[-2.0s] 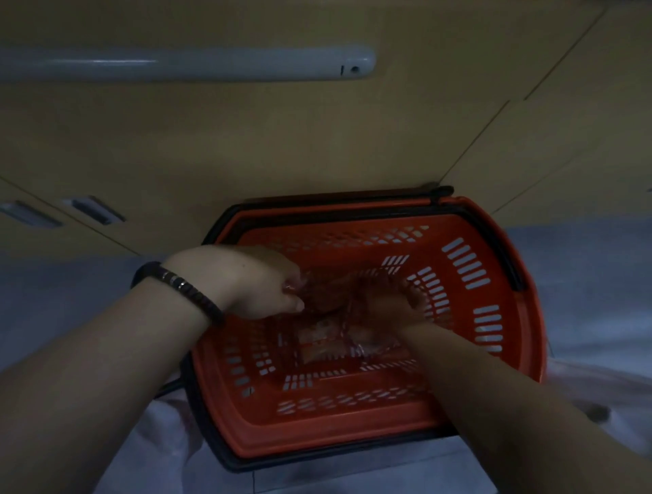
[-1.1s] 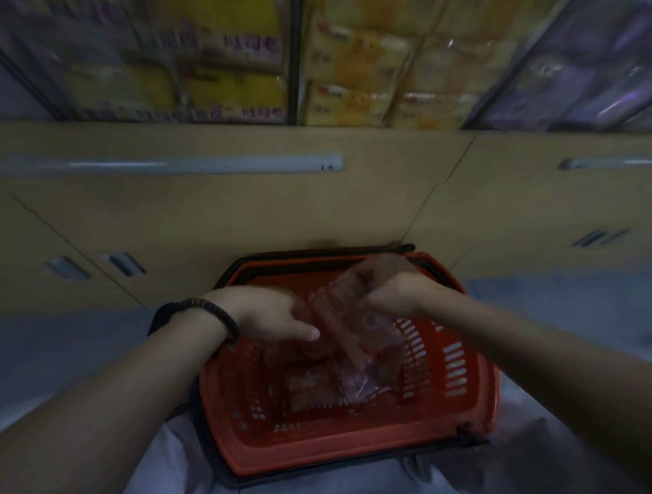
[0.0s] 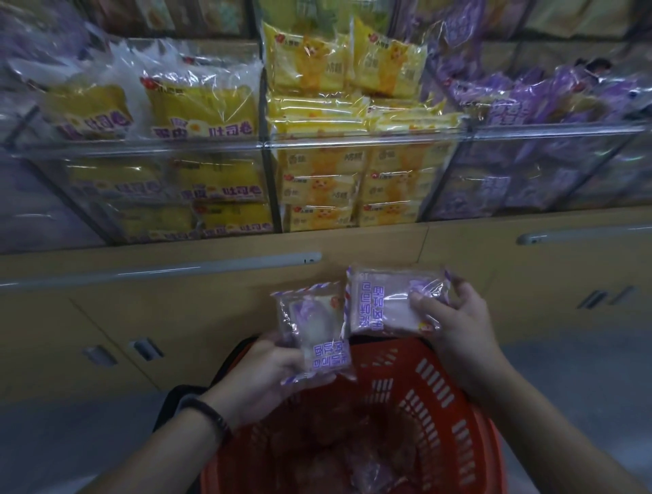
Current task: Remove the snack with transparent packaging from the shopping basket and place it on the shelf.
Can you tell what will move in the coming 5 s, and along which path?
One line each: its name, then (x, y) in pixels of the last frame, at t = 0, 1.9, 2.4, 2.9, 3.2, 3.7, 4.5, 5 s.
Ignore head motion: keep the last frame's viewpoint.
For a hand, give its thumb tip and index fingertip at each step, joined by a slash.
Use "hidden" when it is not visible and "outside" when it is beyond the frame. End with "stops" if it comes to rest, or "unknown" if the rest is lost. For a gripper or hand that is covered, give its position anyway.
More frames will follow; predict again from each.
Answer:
clear snack packet with purple print: (314, 332) hidden hidden outside outside outside outside outside
clear snack packet with purple print: (397, 301) (355, 303) (101, 254) outside outside outside outside outside
right hand: (410, 298)/(431, 272) (355, 301)/(360, 279) (131, 309)/(153, 223) outside outside outside (23, 32)/(0, 11) outside

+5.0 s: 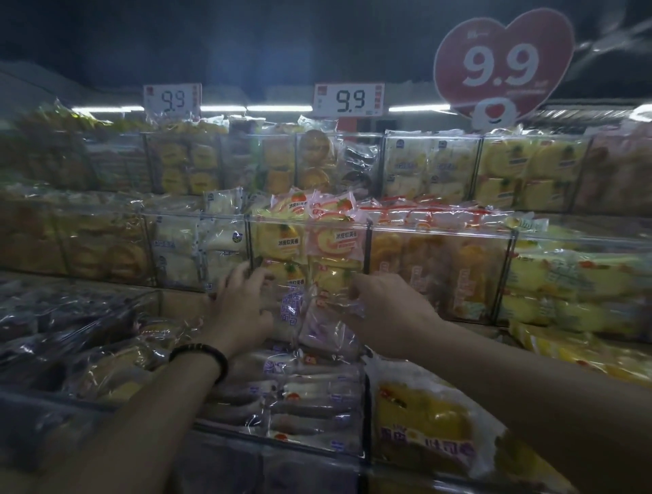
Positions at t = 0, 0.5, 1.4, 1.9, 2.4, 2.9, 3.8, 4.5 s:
clear snack packet with purple print: (282, 311) (331, 349) stops
clear snack packet with purple print: (331, 330) (391, 352) stops
left hand: (263, 314)/(276, 279) outside outside outside outside outside outside outside
right hand: (344, 312)/(352, 298) outside outside outside outside outside outside outside

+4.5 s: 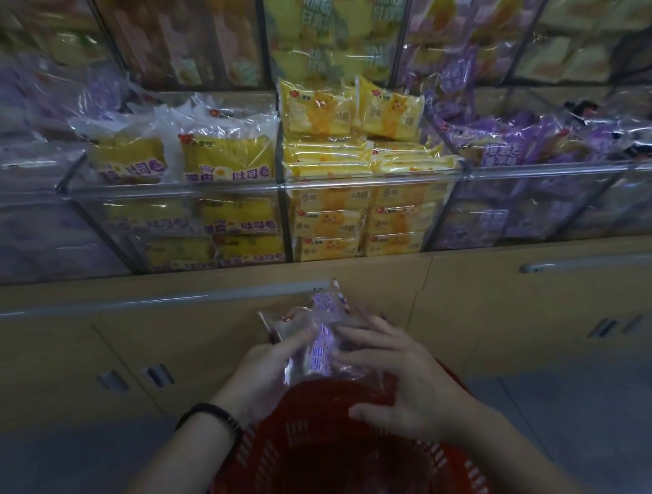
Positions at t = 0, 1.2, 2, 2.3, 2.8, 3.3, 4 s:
clear snack packet with purple print: (297, 334) outside outside outside outside outside outside
clear snack packet with purple print: (336, 336) (118, 257) outside outside outside (29, 108) outside
left hand: (318, 327)/(321, 326) (85, 284)/(66, 200) outside outside outside outside (10, 127)/(18, 106)
right hand: (349, 399)/(333, 349) (114, 310)/(206, 232) (6, 75)/(23, 54) (23, 89)/(23, 31) (6, 94)/outside (46, 103)/(40, 64) (55, 100)/(60, 88)

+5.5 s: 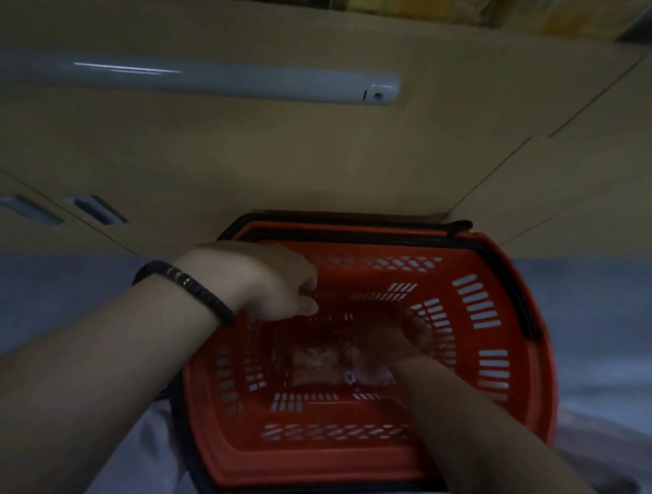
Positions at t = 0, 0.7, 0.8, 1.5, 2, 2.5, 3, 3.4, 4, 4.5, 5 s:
clear snack packet with purple print: (318, 365) (303, 368) (302, 367) hidden hidden hidden (370, 165) hidden hidden hidden hidden
clear snack packet with purple print: (369, 365) (319, 373) (321, 373) (375, 286) (508, 242) (494, 198) (431, 247) (381, 309) hidden hidden hidden
left hand: (320, 306)/(314, 290) (313, 302)/(305, 288) (313, 301)/(308, 285) (356, 244)/(362, 302) (309, 269)/(297, 221) (355, 251)/(339, 211) (340, 234)/(311, 173) (338, 254)/(294, 208) unknown
right hand: (354, 343)/(360, 322) (293, 359)/(296, 352) (288, 361)/(295, 342) (378, 303)/(379, 265) (540, 210)/(551, 214) (549, 186)/(505, 173) (485, 236)/(461, 196) (450, 242)/(502, 249) unknown

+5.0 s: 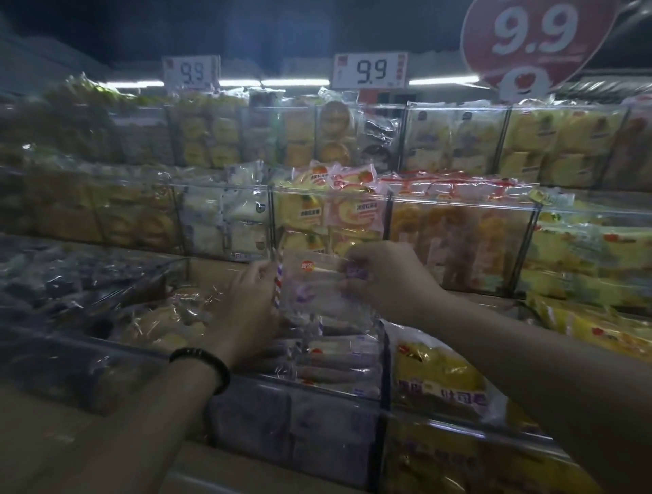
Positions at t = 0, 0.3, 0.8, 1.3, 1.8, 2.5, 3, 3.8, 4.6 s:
clear snack packet with purple print: (273, 295) (294, 290) (288, 295) (285, 296) (285, 291) stops
clear snack packet with purple print: (321, 285) (339, 298) (329, 297) (331, 301) (353, 297) stops
left hand: (268, 306)/(280, 271) (261, 311)/(297, 249) (262, 319)/(299, 262) (272, 295)/(299, 252) outside outside outside outside outside
right hand: (343, 283)/(345, 277) (375, 299)/(365, 279) (324, 321)/(338, 306) (360, 310)/(366, 307) outside outside outside outside outside

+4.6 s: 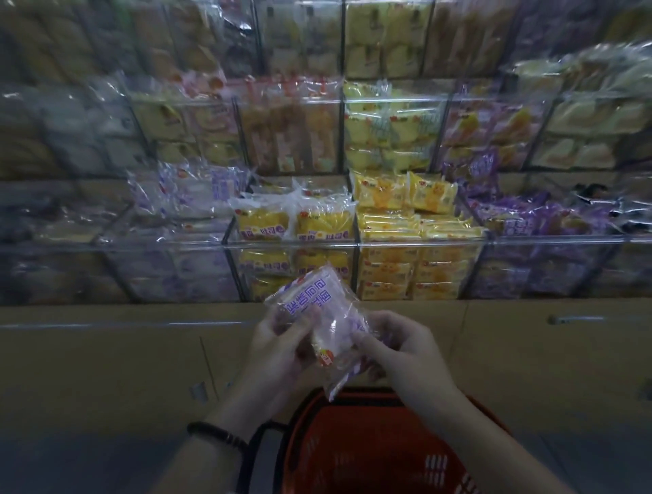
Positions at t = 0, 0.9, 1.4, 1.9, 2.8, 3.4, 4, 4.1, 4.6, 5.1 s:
clear snack packet with purple print: (324, 326) (224, 248) (144, 187) (156, 199) (150, 206) stops
left hand: (317, 312)/(319, 299) (200, 253)/(194, 226) (109, 172)/(104, 171) (142, 209)/(128, 183) (150, 150)/(148, 149) (108, 71)/(111, 70) (123, 93)/(129, 94) (138, 104)/(145, 106) (175, 152)/(175, 156) (161, 159)/(171, 163)
right hand: (356, 332)/(354, 326) (262, 238)/(265, 240) (165, 177)/(168, 191) (167, 202)/(173, 184) (177, 131)/(182, 137) (190, 73)/(190, 76) (212, 116)/(219, 127) (220, 129)/(223, 134) (219, 164)/(223, 165) (227, 154)/(224, 159)

